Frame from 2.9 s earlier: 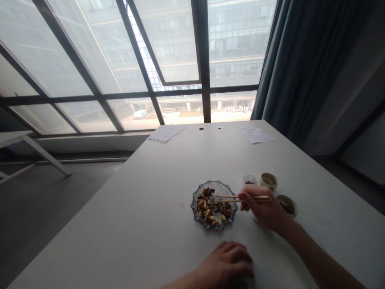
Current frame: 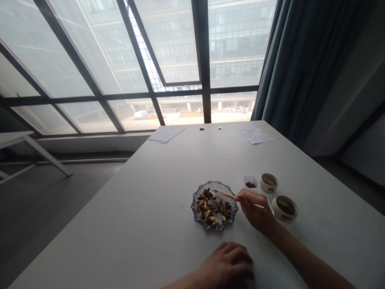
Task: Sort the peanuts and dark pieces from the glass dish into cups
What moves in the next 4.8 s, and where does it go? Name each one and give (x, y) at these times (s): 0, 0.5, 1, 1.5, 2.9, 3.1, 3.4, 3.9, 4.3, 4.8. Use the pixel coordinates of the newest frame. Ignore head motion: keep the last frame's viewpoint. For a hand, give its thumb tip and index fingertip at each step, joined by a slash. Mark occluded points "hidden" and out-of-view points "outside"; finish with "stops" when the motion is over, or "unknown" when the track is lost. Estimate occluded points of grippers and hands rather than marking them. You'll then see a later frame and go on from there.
wooden chopsticks: (239, 200) (284, 181) (239, 199) (233, 203) (233, 202) (232, 201) (251, 190) (315, 197) (279, 190) (239, 197)
small dark piece: (214, 191) (251, 174) hidden hidden hidden hidden hidden hidden hidden hidden
peanut: hidden hidden hidden hidden (207, 193) (208, 192) (217, 179) (265, 202) hidden hidden
right hand: (239, 194)/(242, 210) (278, 169)/(278, 186) (234, 198)/(234, 206) (228, 204)/(230, 214) (226, 203)/(226, 210) (227, 201)/(227, 210) (247, 184)/(243, 195) (298, 182)/(298, 192) (270, 179)/(264, 189) (234, 189)/(236, 204)

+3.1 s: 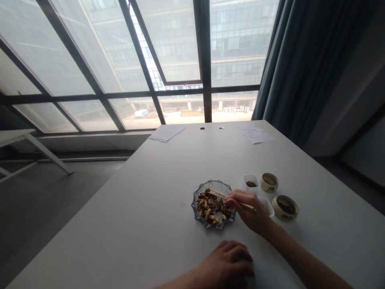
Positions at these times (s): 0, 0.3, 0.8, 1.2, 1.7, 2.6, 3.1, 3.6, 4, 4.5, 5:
wooden chopsticks: (232, 200) (252, 189) (316, 196) (280, 189) (239, 196) (273, 186) (276, 183) (237, 196) (237, 198) (274, 183) (283, 178)
peanut: (208, 191) (218, 177) (266, 201) hidden hidden hidden hidden hidden hidden hidden hidden
small dark piece: hidden hidden hidden hidden (216, 194) (235, 176) hidden hidden hidden hidden hidden
small dark piece: hidden hidden hidden hidden hidden hidden hidden hidden (213, 194) (235, 170) hidden
right hand: (227, 200)/(227, 209) (248, 183)/(243, 194) (299, 181)/(299, 191) (271, 178)/(265, 189) (235, 187)/(237, 203) (269, 173)/(263, 189) (267, 171)/(263, 184) (233, 188)/(233, 203) (234, 189)/(237, 208) (272, 170)/(262, 183) (274, 167)/(270, 178)

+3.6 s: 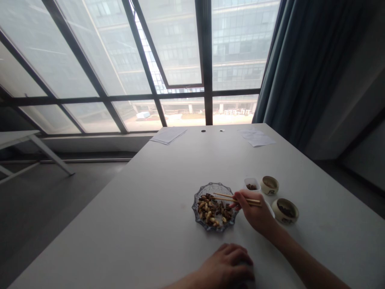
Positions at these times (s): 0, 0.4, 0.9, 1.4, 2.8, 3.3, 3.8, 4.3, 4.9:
wooden chopsticks: (238, 199) (238, 200) (274, 186) (283, 181) (287, 181) (244, 196) (235, 201) (312, 193) (264, 191)
small dark piece: hidden (214, 196) (235, 173) hidden hidden hidden hidden hidden hidden
peanut: hidden hidden hidden hidden hidden hidden (207, 200) (262, 198) hidden
right hand: (234, 191)/(234, 205) (234, 191)/(238, 211) (272, 174)/(262, 186) (274, 171)/(270, 181) (278, 168)/(276, 181) (241, 189)/(239, 201) (233, 192)/(231, 205) (295, 176)/(293, 190) (259, 182)/(254, 193)

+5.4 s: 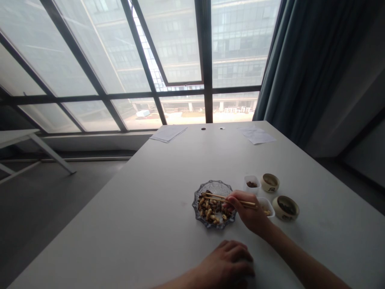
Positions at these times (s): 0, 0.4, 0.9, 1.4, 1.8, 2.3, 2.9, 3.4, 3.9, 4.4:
wooden chopsticks: (231, 200) (236, 197) (310, 173) (295, 176) (242, 200) (237, 204) (237, 205) (265, 194) (299, 179) (237, 203)
small brown piece: hidden (208, 192) (264, 165) hidden hidden hidden hidden hidden hidden hidden
small brown piece: hidden hidden hidden hidden hidden hidden (215, 200) (231, 182) hidden hidden
right hand: (227, 196)/(226, 208) (234, 189)/(230, 200) (300, 159)/(296, 168) (286, 164)/(281, 173) (235, 193)/(238, 209) (232, 195)/(234, 214) (228, 198)/(232, 214) (257, 184)/(255, 199) (285, 169)/(283, 179) (231, 194)/(232, 209)

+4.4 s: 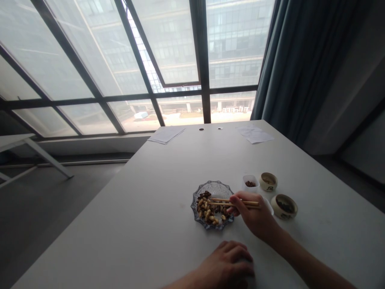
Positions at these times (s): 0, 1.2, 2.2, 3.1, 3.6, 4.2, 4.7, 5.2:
wooden chopsticks: (235, 203) (283, 180) (246, 198) (244, 199) (294, 181) (255, 200) (243, 205) (245, 206)
small dark piece: hidden hidden hidden (223, 202) (248, 175) hidden hidden hidden
right hand: (229, 194)/(231, 210) (272, 170)/(271, 181) (240, 186)/(243, 203) (238, 187)/(244, 206) (284, 167)/(279, 182) (246, 188)/(255, 210) (233, 196)/(247, 216) (235, 199)/(249, 218)

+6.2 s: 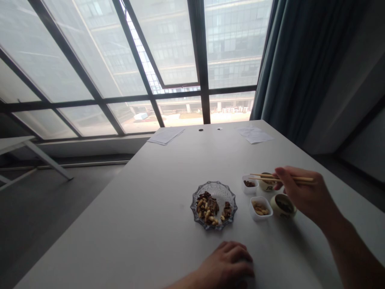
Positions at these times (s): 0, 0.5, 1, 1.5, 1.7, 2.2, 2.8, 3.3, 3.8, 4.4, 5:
wooden chopsticks: (282, 179) (242, 204) (239, 205) (246, 201) (275, 186) (265, 192) (240, 208) (287, 187) (267, 188) (239, 203) (237, 206)
small dark piece: hidden hidden hidden (220, 202) (240, 181) hidden hidden hidden hidden hidden hidden
small dark piece: hidden hidden hidden hidden hidden hidden (218, 209) (240, 178) hidden hidden hidden
right hand: (274, 169)/(275, 185) (234, 195)/(245, 217) (232, 196)/(242, 216) (242, 189)/(245, 208) (267, 173)/(267, 191) (257, 181)/(258, 200) (232, 199)/(245, 217) (279, 172)/(273, 189) (261, 178)/(262, 197) (232, 198)/(241, 214) (232, 203)/(238, 216)

